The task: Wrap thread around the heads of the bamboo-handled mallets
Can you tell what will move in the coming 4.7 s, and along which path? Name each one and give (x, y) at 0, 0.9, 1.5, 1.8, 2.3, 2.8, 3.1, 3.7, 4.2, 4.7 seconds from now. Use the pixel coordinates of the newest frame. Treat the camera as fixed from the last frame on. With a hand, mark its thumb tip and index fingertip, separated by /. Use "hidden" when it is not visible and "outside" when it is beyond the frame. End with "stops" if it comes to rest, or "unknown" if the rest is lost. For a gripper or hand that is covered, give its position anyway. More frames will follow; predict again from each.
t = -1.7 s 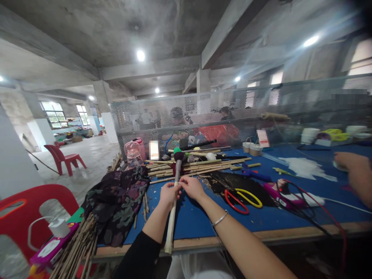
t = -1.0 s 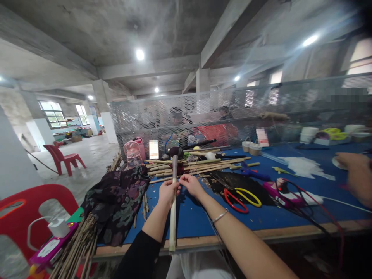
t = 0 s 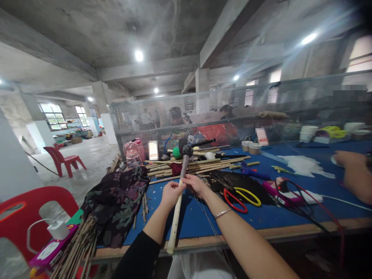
left hand: (185, 183)/(180, 188) (187, 185)/(184, 191) (188, 188)/(184, 193) (187, 188)/(184, 192) (189, 190)/(183, 193) (189, 190)/(183, 194) (188, 189)/(182, 193) (190, 190)/(183, 193) (189, 190)/(184, 194) (190, 189)/(186, 195)

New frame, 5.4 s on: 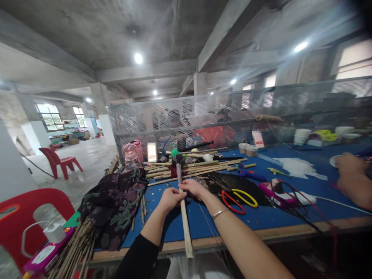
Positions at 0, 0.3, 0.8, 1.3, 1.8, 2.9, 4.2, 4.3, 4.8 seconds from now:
bamboo-handled mallet with dark head: (183, 201) (184, 202) (184, 201) (186, 200) (185, 200) (183, 201) (176, 199) stops
thin grey thread: (206, 217) (206, 218) (207, 218) (205, 217) (205, 218) (205, 218) (205, 218) (205, 218) (180, 183)
left hand: (188, 193)/(181, 196) (188, 192)/(185, 197) (188, 194)/(183, 197) (188, 192)/(186, 196) (187, 190)/(180, 194) (188, 190)/(181, 194) (181, 182)/(180, 186) (180, 181)/(180, 185) unknown
right hand: (178, 186)/(183, 189) (178, 185)/(182, 190) (177, 186)/(180, 190) (178, 187)/(181, 190) (179, 184)/(183, 186) (178, 186)/(182, 188) (179, 182)/(180, 186) (178, 182)/(180, 185) (178, 182)/(177, 182)

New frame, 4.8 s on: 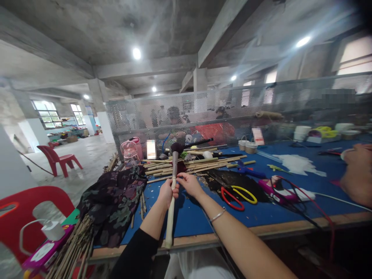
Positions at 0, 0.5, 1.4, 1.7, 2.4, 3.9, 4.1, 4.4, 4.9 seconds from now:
bamboo-handled mallet with dark head: (173, 195) (172, 196) (174, 199) (173, 197) (172, 197) (182, 195) stops
thin grey thread: (179, 180) (177, 180) (179, 183) (202, 210) (202, 214) stops
right hand: (177, 179)/(176, 179) (178, 181)/(178, 184) (180, 186)/(181, 186) (180, 177)/(181, 177) (176, 179)/(179, 181) (180, 179)/(184, 182) stops

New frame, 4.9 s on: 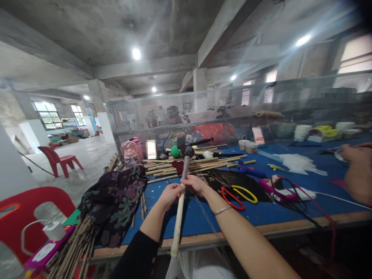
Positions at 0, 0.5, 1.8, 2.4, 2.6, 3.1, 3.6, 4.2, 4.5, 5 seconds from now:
left hand: (186, 186)/(184, 190) (187, 187)/(186, 191) (187, 188)/(182, 189) (183, 180)/(184, 185) (187, 184)/(181, 185) (186, 185)/(182, 188) (183, 181)/(184, 185) (186, 184)/(181, 186) (182, 180)/(185, 187) (182, 179)/(184, 187)

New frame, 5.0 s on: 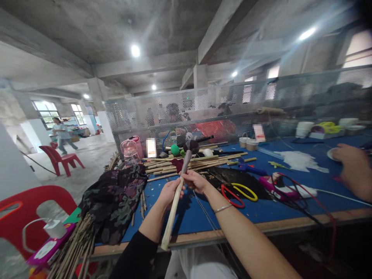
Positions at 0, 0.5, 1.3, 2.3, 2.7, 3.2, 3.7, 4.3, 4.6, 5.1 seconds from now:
left hand: (181, 178)/(183, 185) (183, 180)/(184, 186) (185, 183)/(179, 187) (183, 182)/(181, 186) (179, 177)/(182, 186) (183, 181)/(182, 188) (185, 184)/(176, 176) stops

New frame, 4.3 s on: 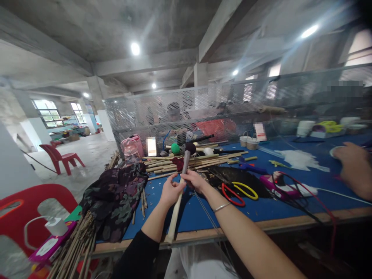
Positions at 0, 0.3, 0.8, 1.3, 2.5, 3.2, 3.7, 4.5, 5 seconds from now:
bamboo-handled mallet with dark head: (180, 191) (180, 191) (182, 191) (182, 192) (178, 192) (173, 192) (159, 190) (163, 192) (164, 192)
thin grey thread: (205, 209) (205, 209) (205, 209) (204, 210) (205, 210) (204, 210) (196, 211) (185, 212) (185, 210)
left hand: (186, 182)/(178, 174) (185, 181)/(178, 176) (185, 181)/(179, 176) (186, 181)/(183, 178) (186, 182)/(180, 177) (179, 178)/(180, 182) (161, 174)/(162, 179) (167, 179)/(168, 183) (168, 179)/(169, 184)

